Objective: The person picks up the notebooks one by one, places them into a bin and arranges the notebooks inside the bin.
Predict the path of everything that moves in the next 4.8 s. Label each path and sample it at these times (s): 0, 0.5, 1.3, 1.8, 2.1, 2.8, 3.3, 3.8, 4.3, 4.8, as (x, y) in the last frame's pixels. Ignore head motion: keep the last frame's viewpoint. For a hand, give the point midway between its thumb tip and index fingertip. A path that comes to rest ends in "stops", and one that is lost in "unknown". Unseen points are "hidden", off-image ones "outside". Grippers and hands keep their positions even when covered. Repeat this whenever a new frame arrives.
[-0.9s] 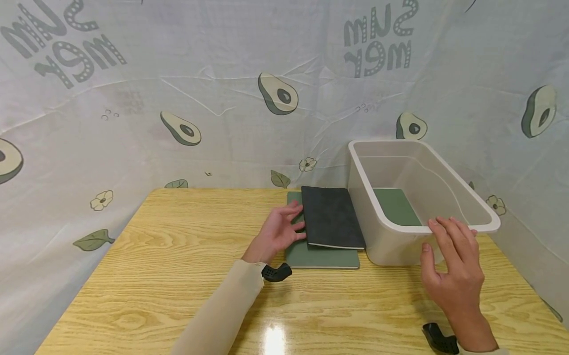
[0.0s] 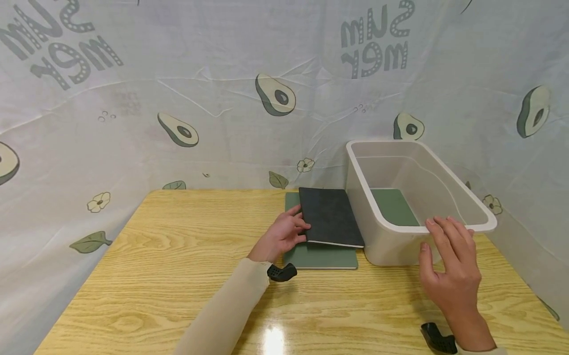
black notebook: (330, 216) (328, 209) (321, 182) (323, 171) (322, 162) (324, 153) (326, 156) (337, 160) (356, 165) (380, 170)
left hand: (299, 215) (296, 209) (286, 185) (287, 173) (287, 165) (287, 154) (291, 157) (304, 162) (321, 166) (344, 169)

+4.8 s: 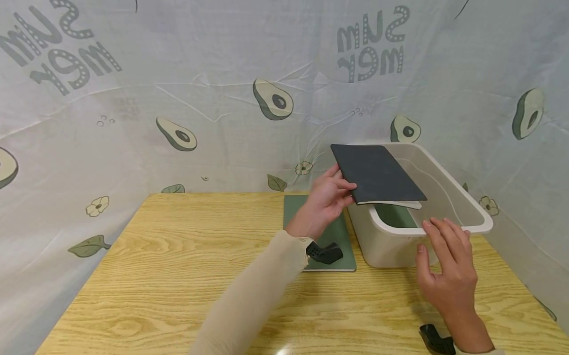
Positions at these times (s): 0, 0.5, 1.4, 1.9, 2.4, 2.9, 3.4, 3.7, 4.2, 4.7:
black notebook: (376, 173) (394, 175) (399, 183) (401, 188) (390, 209) stops
left hand: (342, 172) (361, 172) (370, 178) (382, 184) (392, 170) (392, 157) (390, 161) (392, 176) unknown

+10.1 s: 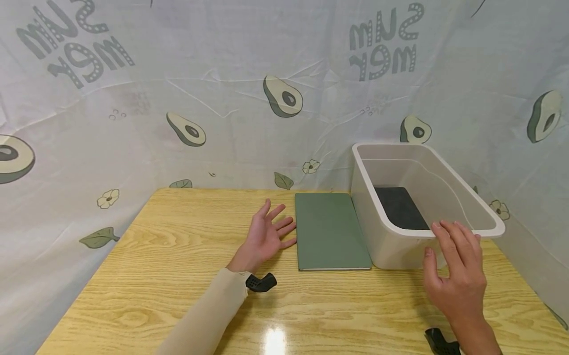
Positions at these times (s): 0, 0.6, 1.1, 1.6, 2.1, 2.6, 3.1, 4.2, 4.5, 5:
green notebook: (331, 230) (331, 230) (331, 230) (331, 230) (331, 229) (330, 229) (331, 228) (326, 209) (324, 202) (322, 181)
left hand: (271, 203) (275, 205) (277, 210) (287, 215) (293, 226) (295, 226) (295, 225) (291, 204) (288, 195) (284, 177)

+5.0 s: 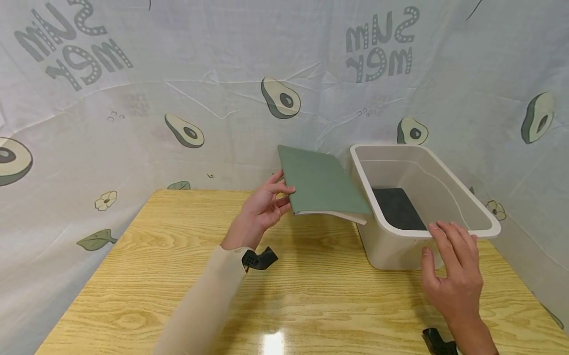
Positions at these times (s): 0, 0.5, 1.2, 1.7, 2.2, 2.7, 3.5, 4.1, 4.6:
green notebook: (320, 182) (320, 172) (325, 156) (335, 146) (342, 148) (358, 151) (389, 176) (404, 185) (403, 184)
left hand: (282, 178) (283, 165) (285, 151) (290, 142) (298, 146) (312, 151) (347, 172) (367, 178) (373, 175)

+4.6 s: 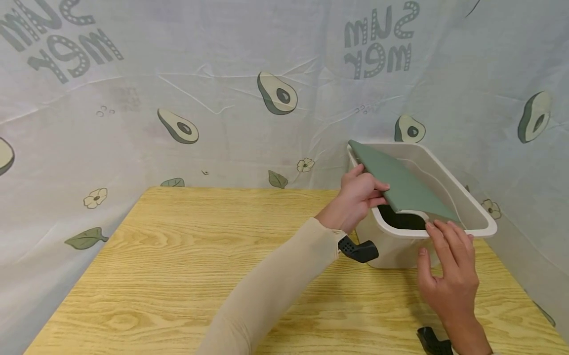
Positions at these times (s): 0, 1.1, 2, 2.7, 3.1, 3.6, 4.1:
green notebook: (402, 183) (394, 202) (399, 203) stops
left hand: (370, 174) (398, 157) (393, 143) (402, 167) (390, 187) (349, 174) unknown

